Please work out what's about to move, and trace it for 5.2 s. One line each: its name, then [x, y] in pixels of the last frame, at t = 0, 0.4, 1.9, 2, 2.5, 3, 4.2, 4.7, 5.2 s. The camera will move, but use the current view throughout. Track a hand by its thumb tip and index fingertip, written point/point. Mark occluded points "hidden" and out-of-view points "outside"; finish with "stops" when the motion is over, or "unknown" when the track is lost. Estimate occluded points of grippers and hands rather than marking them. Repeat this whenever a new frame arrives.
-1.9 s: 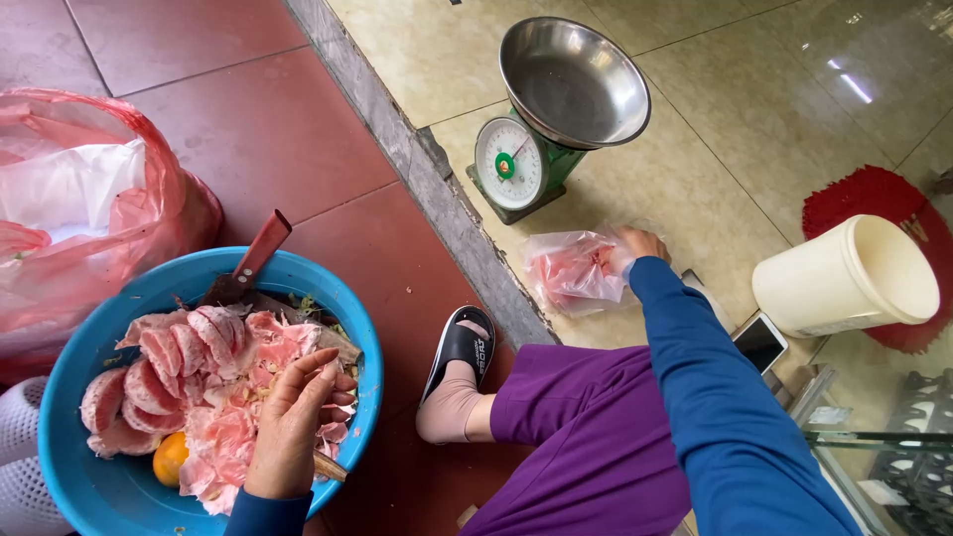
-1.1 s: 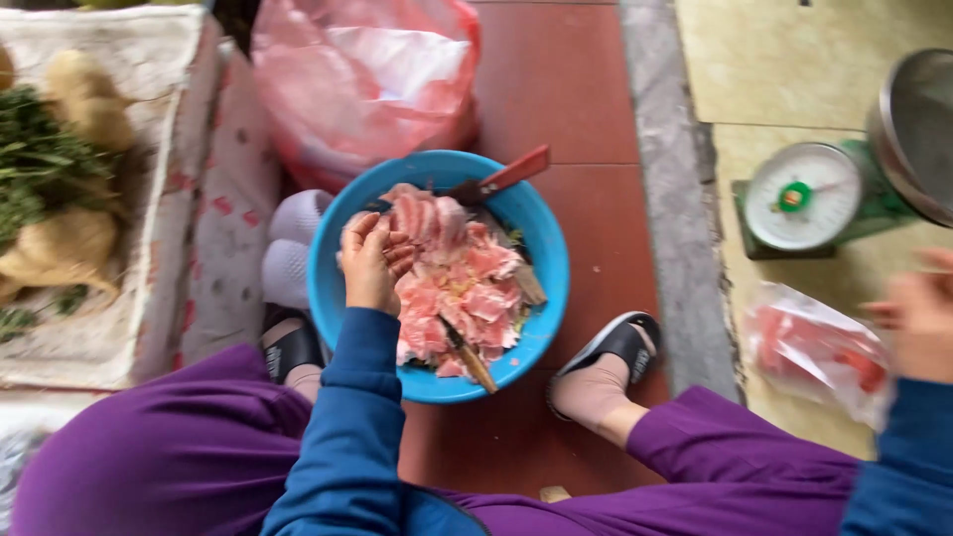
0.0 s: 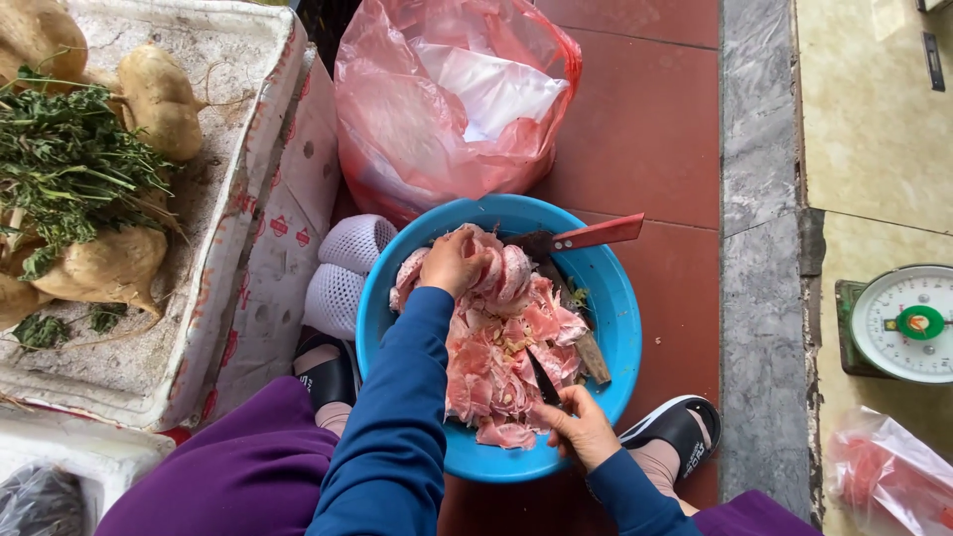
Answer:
small wooden-handled knife: [549, 393] [587, 386] [537, 518] [542, 517] [553, 531] [573, 523] outside [611, 496] outside
pink pomelo segment: [474, 249] [475, 268] [502, 383] [510, 391] [534, 408] [552, 418] [571, 473] [566, 475] [571, 492]
left hand: [486, 256]/[474, 235] [460, 271]/[471, 236] [467, 360]/[485, 337] [477, 367]/[495, 345] [506, 385]/[523, 362] [525, 390]/[546, 370] [569, 428]/[602, 392] [566, 426]/[601, 402] [592, 450]/[616, 429]
right hand: [545, 408]/[554, 403] [589, 406]/[593, 362] outside/[548, 473] outside/[551, 469] outside/[558, 473] outside/[599, 453] [660, 518]/[622, 427] [628, 505]/[614, 427] [711, 497]/[676, 411]

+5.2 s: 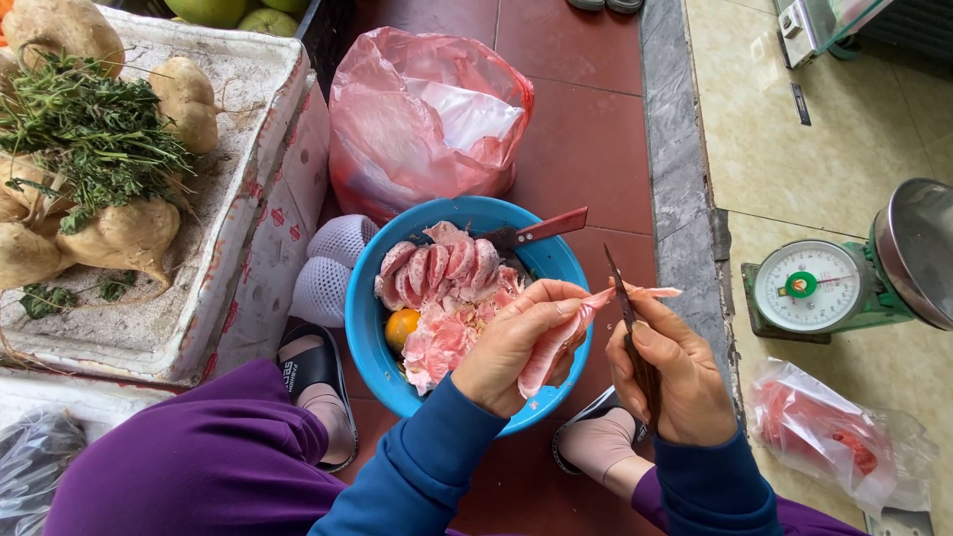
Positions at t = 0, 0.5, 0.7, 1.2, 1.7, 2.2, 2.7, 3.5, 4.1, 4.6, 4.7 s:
small wooden-handled knife: [631, 328] [618, 337] [601, 296] [505, 415] stops
pink pomelo segment: [554, 345] [576, 334] [580, 353] [501, 293] [519, 299] [545, 283] [557, 288] [531, 287] [528, 291] [517, 292] [515, 293]
left hand: [566, 308]/[582, 299] [585, 343]/[586, 334] [591, 362]/[598, 360] [494, 256]/[505, 253] [511, 261]/[520, 261] [557, 281]/[555, 246] [562, 290]/[571, 264] [529, 276]/[533, 247] [522, 273]/[524, 245] [498, 264]/[512, 239] [492, 263]/[511, 243]
right hand: [647, 331]/[621, 284] [627, 326]/[611, 285] [607, 283]/[602, 256] [538, 345]/[545, 337] [536, 292]/[538, 288] [564, 293]/[560, 291] [574, 298]/[566, 307] [539, 320]/[535, 317] [542, 329]/[541, 323] stops

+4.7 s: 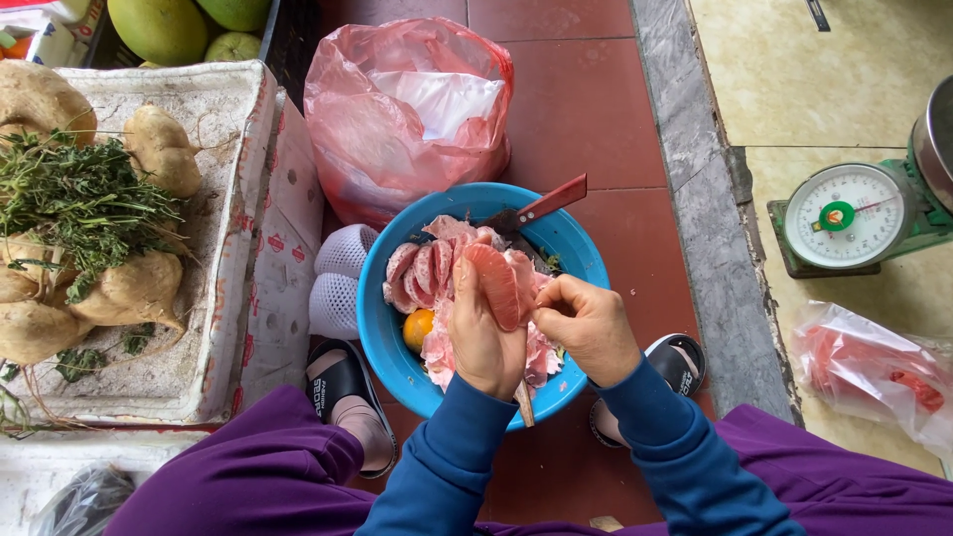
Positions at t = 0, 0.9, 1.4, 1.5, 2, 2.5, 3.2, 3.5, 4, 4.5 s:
pink pomelo segment: [497, 287] [524, 290] [518, 284] [515, 282] [504, 292] [509, 294] [504, 293] [493, 290] [499, 282] [540, 292]
left hand: [463, 262]/[482, 237] [510, 261]/[522, 258] [529, 265]/[530, 254] [517, 263]/[520, 254] [484, 255]/[499, 245] [491, 259]/[507, 256] [488, 261]/[512, 252] [483, 259]/[485, 243] [480, 256]/[462, 259] [525, 280]/[516, 273]
right hand: [540, 318]/[535, 311] [578, 266]/[579, 274] [545, 297]/[541, 276] [539, 301]/[543, 292] [516, 324]/[524, 297] [558, 290]/[560, 283] [625, 265]/[621, 255] [528, 338]/[537, 345] [568, 295]/[557, 280] [559, 280]/[567, 272]

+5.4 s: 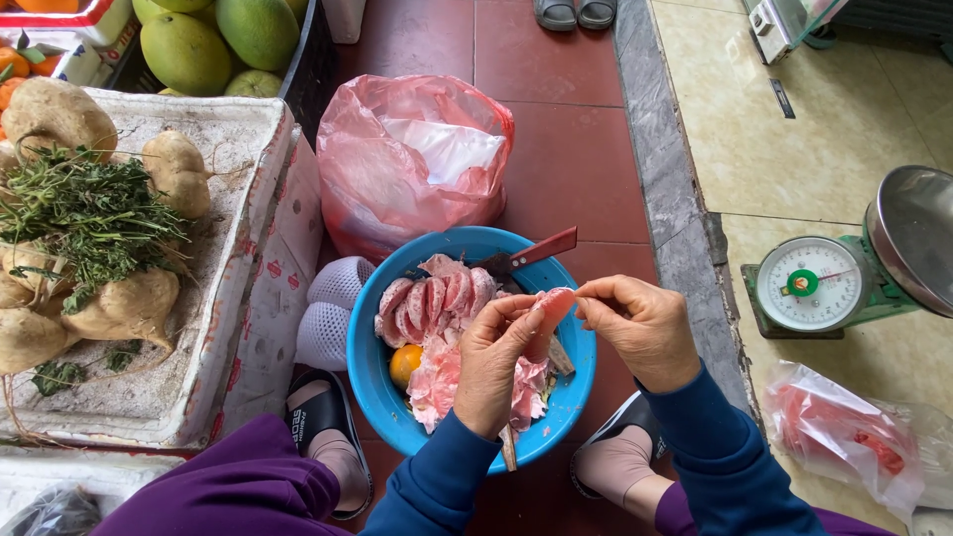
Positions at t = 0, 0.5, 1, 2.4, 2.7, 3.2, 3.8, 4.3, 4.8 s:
pink pomelo segment: [549, 319] [554, 329] [548, 318] [540, 324] [541, 327] [538, 326] [539, 329] [542, 335] [546, 343]
left hand: [544, 315]/[538, 300] [535, 320]/[542, 298] [550, 324]/[546, 298] [555, 325]/[545, 300] [556, 326]/[545, 302] [554, 325]/[544, 302] [551, 328]/[550, 312] stops
right hand: [580, 301]/[579, 298] [585, 308]/[582, 304] [574, 314]/[572, 308] [570, 317]/[569, 322] [572, 318]/[569, 323] [572, 323]/[568, 321] [567, 329]/[563, 326] [567, 328]/[565, 326] [575, 321]/[569, 315]

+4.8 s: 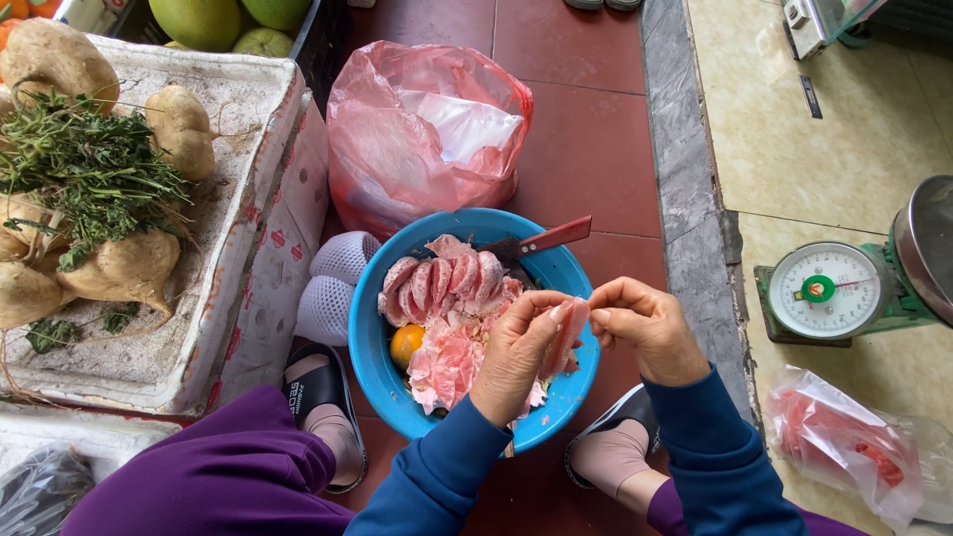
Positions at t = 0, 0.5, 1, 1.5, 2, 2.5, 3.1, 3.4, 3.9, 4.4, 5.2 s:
pink pomelo segment: [564, 333] [557, 329] [523, 308] [528, 313] [526, 314] [502, 308] [511, 292] [527, 301] [524, 307] [530, 311] [531, 314]
left hand: [560, 310]/[569, 300] [547, 302]/[564, 293] [510, 281]/[520, 264] [520, 282]/[522, 263] [518, 280]/[525, 265] [493, 273]/[507, 254] [482, 277]/[510, 249] [500, 276]/[512, 254] [503, 275]/[517, 277] [516, 277]/[527, 278] [517, 276]/[528, 283]
right hand: [596, 313]/[589, 307] [579, 312]/[579, 316] [533, 337]/[539, 333] [552, 333]/[559, 335] [582, 317]/[586, 321] [631, 297]/[644, 303] [507, 325]/[523, 298] [526, 327]/[528, 306] [529, 333]/[529, 323] [545, 333]/[539, 331] [554, 318]/[555, 317]

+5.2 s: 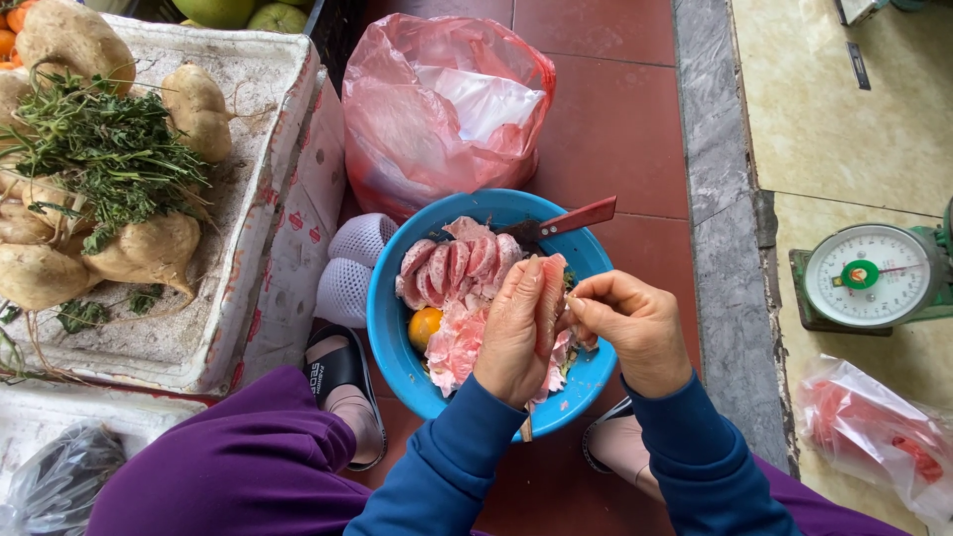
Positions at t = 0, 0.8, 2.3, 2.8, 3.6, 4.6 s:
pink pomelo segment: [548, 299] [552, 296] [548, 293] [551, 292] [544, 288] [520, 297]
left hand: [534, 259]/[546, 266] [535, 261]/[547, 265] [531, 258]/[542, 261] [532, 259]/[540, 259] [527, 255]/[534, 257] [501, 246]/[537, 248]
right hand: [573, 304]/[574, 302] [557, 314]/[561, 314] [567, 329]/[566, 326] [561, 324]/[559, 322] [551, 329]/[554, 325] [563, 360]/[566, 366]

